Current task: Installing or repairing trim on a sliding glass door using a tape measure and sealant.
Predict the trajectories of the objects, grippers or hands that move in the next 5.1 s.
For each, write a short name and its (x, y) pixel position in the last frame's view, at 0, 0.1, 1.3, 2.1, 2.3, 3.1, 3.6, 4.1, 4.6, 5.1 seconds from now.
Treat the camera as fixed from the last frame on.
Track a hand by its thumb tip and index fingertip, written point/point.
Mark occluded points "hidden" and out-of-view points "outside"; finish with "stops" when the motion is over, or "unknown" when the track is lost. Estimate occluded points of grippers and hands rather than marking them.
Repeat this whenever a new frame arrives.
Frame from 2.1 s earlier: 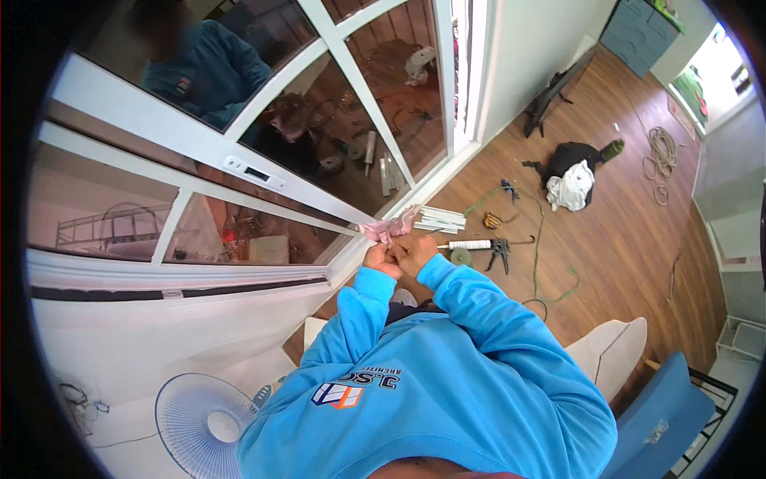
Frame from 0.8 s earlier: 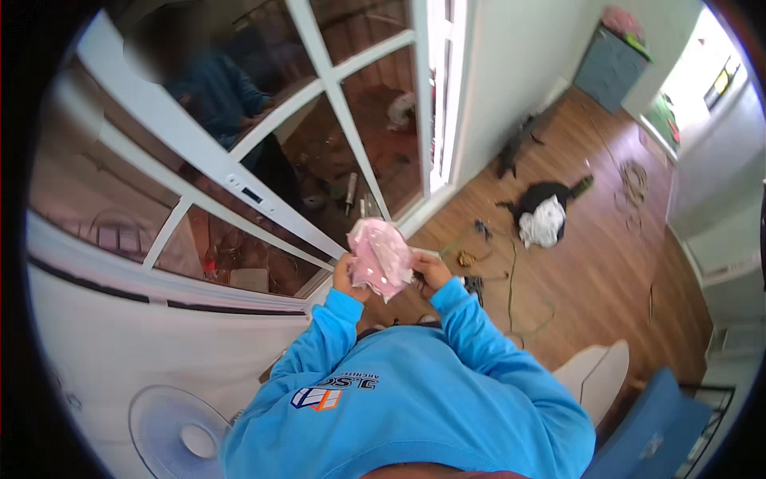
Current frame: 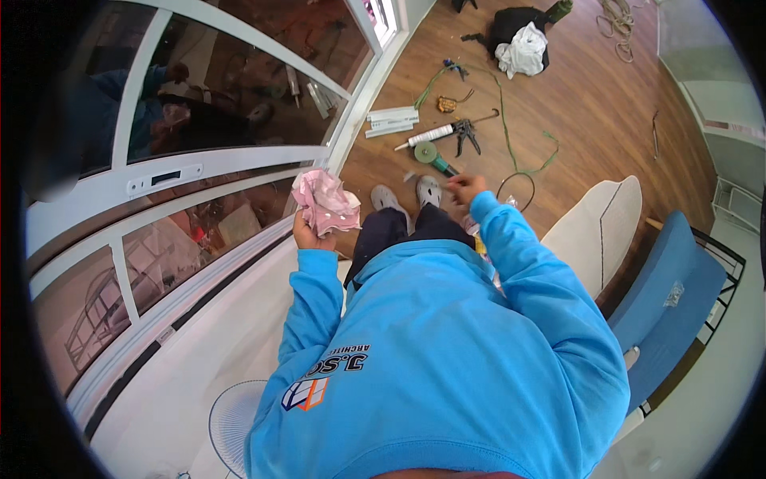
pink rag: (326, 201) (330, 196) (304, 196) (316, 171) (325, 184) (334, 207) (345, 185) (423, 267) (405, 263) (371, 288)
white-framed sliding glass door panel: (221, 78) (221, 78) (221, 78) (221, 78) (221, 78) (221, 78) (221, 78) (221, 78) (221, 78) outside
thin metal hand tool: (452, 178) (477, 185) hidden hidden hidden hidden hidden hidden hidden hidden
left hand: (304, 202)/(314, 187) (309, 202)/(318, 190) (300, 196)/(297, 192) (309, 170)/(310, 162) (316, 186)/(314, 177) (337, 203)/(331, 206) (352, 187)/(338, 186) (432, 272)/(425, 278) (409, 266)/(405, 270) (375, 295)/(375, 297)
right hand: (452, 185)/(450, 182) (487, 195)/(485, 185) (487, 295)/(494, 292) (462, 294)/(468, 288) (480, 290)/(485, 283) (540, 208)/(542, 201) (551, 120)/(550, 117) (559, 72)/(556, 73) (441, 14)/(440, 15) unknown

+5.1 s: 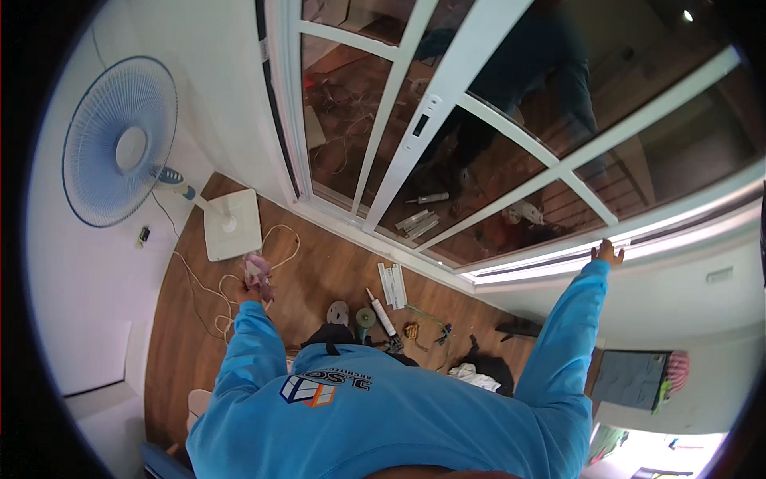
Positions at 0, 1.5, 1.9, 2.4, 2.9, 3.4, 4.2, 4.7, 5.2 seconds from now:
pink rag: (257, 274) (280, 331) (287, 346) (301, 355) (311, 362) (312, 370) (286, 375) (286, 380) (332, 424)
white-framed sliding glass door panel: (555, 170) (541, 154) (535, 148) (521, 137) (506, 128) stops
white-framed sliding glass door panel: (371, 84) (371, 84) (371, 84) (371, 84) (371, 84) (371, 84) (544, 187) (543, 187) (543, 197)
left hand: (251, 279)/(248, 278) (286, 339)/(276, 336) (292, 355)/(281, 350) (305, 367)/(295, 364) (323, 373)/(307, 373) (309, 348)/(292, 345) (290, 376)/(282, 372) (292, 387)/(281, 382) (338, 432)/(327, 429)
right hand: (604, 235)/(621, 245) (582, 243)/(599, 226) (575, 238)/(591, 220) (562, 232)/(572, 215) (556, 223)/(564, 209) (565, 206)/(577, 197) (549, 199)/(565, 190) (565, 217)/(580, 212) (583, 232)/(596, 230)

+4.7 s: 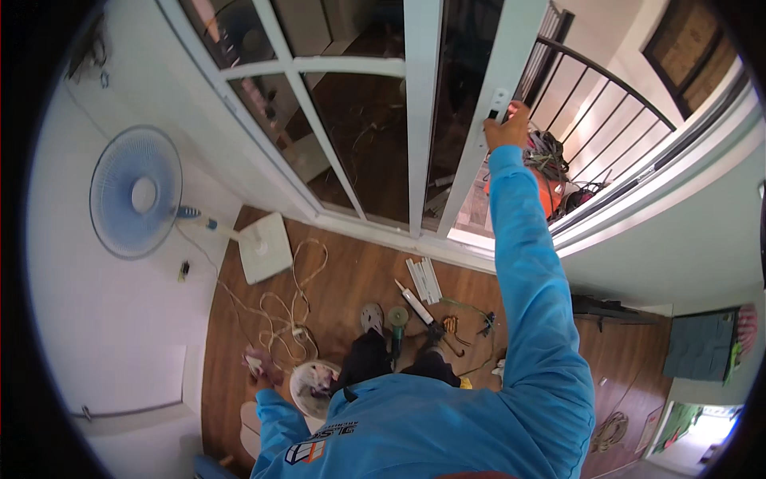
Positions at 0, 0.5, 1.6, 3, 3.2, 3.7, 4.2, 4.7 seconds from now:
pink rag: (261, 365) (299, 412) (336, 341) (367, 317) stops
white-framed sliding glass door panel: (455, 102) (462, 112) (450, 227) stops
white aluminum trim strip: hidden hidden hidden (423, 300) (428, 295) (423, 308) (399, 308) (370, 311)
orange and black tape measure: (450, 325) (450, 325) (450, 325) (450, 325) (458, 329) (455, 313) (426, 333) (442, 365)
left hand: (261, 369)/(254, 365) (299, 420)/(289, 415) (329, 345)/(326, 341) (430, 309)/(422, 311) (431, 305)/(424, 304) (421, 319)/(422, 321) (400, 311)/(407, 315) (359, 310)/(370, 301)
right hand: (489, 119)/(510, 104) (538, 132)/(560, 123) (458, 300)/(461, 300) (430, 328)/(432, 323) (448, 322)/(463, 320) (466, 293)/(445, 292) (433, 310)/(422, 307) (439, 344)/(430, 341)

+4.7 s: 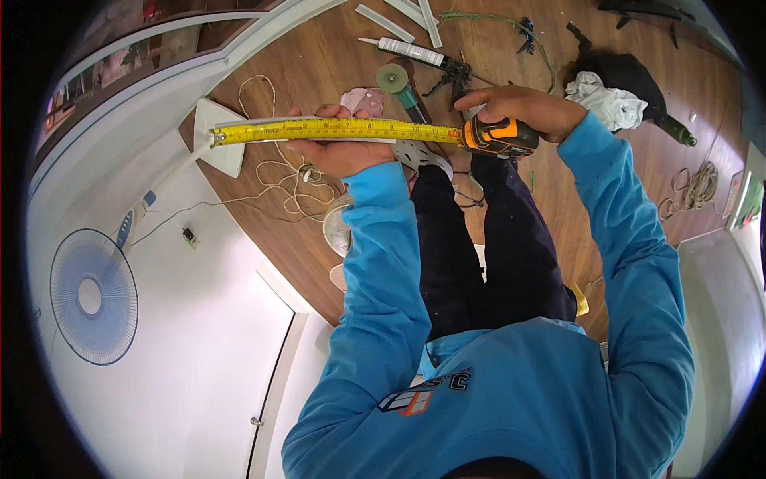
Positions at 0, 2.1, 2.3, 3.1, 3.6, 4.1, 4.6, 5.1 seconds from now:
white aluminum trim strip: (305, 129) (365, 85) (402, 55) outside outside (421, 48) (360, 129) (268, 205)
orange and black tape measure: (500, 135) (449, 7) stops
left hand: (281, 148)/(293, 112) (369, 78)/(365, 79) (390, 50)/(387, 51) (446, 169)/(434, 167) (429, 167)/(420, 166) (427, 134)/(409, 119) (378, 153)/(362, 139) (322, 240)/(265, 205)
right hand: (482, 114)/(458, 110) (437, 79)/(434, 75) (423, 50)/(416, 51) outside outside (426, 42)/(426, 38) (355, 101)/(358, 93) (223, 158)/(225, 152)

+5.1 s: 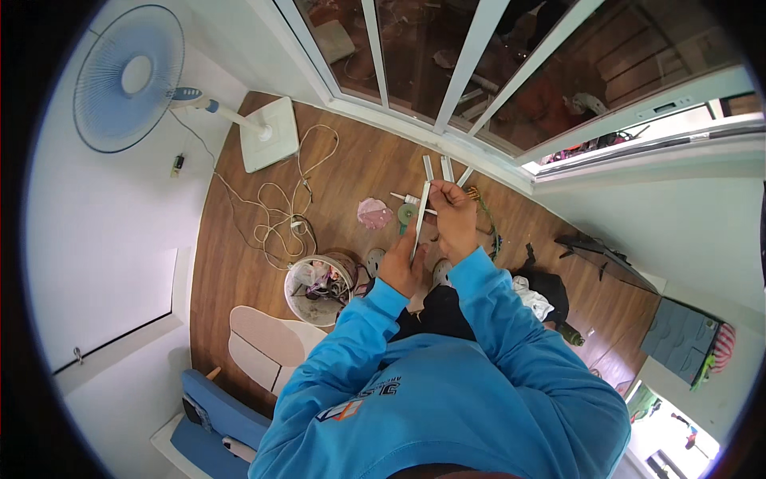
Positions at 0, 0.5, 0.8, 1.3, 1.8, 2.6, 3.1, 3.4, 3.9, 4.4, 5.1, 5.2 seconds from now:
white aluminum trim strip: (421, 218) (472, 227) (457, 219) (429, 212) (254, 281) (364, 280) (379, 257) (383, 242) (408, 222) (447, 188) (450, 182) (450, 183)
caulking gun with white sealant tube: (413, 201) (413, 201) (413, 201) (413, 201) (413, 201) (413, 201) (444, 210) (443, 206) (555, 207) (615, 259) (608, 253) (609, 255)
strip of protective film: hidden hidden hidden (442, 195) (638, 269) hidden hidden hidden hidden hidden hidden hidden
left hand: (424, 249)/(415, 217) (481, 256)/(473, 230) (467, 250)/(453, 218) (436, 254)/(427, 229) (246, 270)/(254, 263) (360, 273)/(368, 274) (371, 248)/(381, 252) (373, 227)/(383, 230) (386, 200)/(412, 198) (421, 157)/(457, 154) (426, 150)/(460, 148) (426, 150)/(461, 147)
right hand: (433, 188)/(428, 186) (484, 185)/(476, 182) (471, 179)/(465, 178) (445, 175)/(443, 172) (663, 240)/(663, 210) (433, 245)/(436, 242) (458, 238)/(457, 236) (460, 239)/(457, 230) (580, 318)/(574, 255) (610, 403)/(639, 332) (608, 392)/(632, 327) (608, 392)/(632, 328)

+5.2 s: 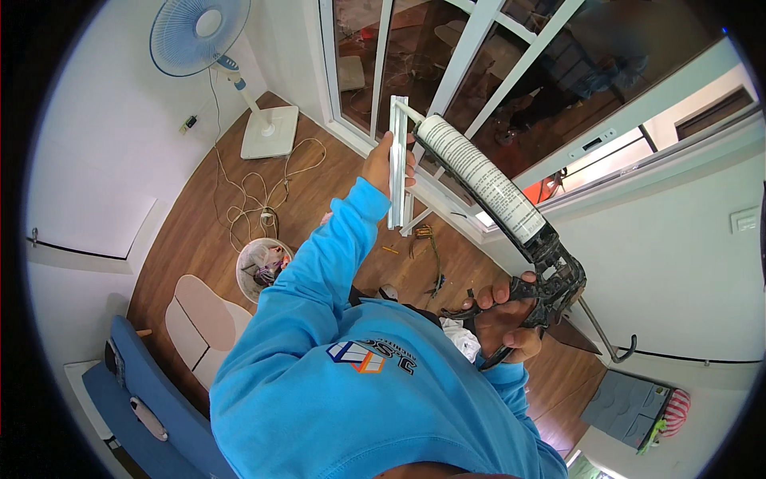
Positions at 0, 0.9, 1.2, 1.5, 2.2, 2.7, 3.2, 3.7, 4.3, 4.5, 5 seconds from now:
white aluminum trim strip: (397, 163) (401, 161) (400, 163) (400, 161) (406, 157) (404, 152) (405, 145) (403, 132) (406, 125) stops
left hand: (386, 133)/(412, 141) (390, 131)/(416, 139) (390, 133)/(416, 141) (392, 131)/(417, 140) (396, 127)/(421, 135) (396, 123)/(420, 131) (395, 116)/(418, 126) (393, 103)/(419, 111) (396, 97)/(421, 103) stops
right hand: (513, 342)/(531, 273) (510, 343)/(532, 277) (509, 344)/(530, 280) (508, 343)/(532, 280) (508, 339)/(529, 280) (505, 336)/(527, 280) (501, 336)/(523, 280) (499, 339)/(523, 281) (498, 340)/(521, 286) stops

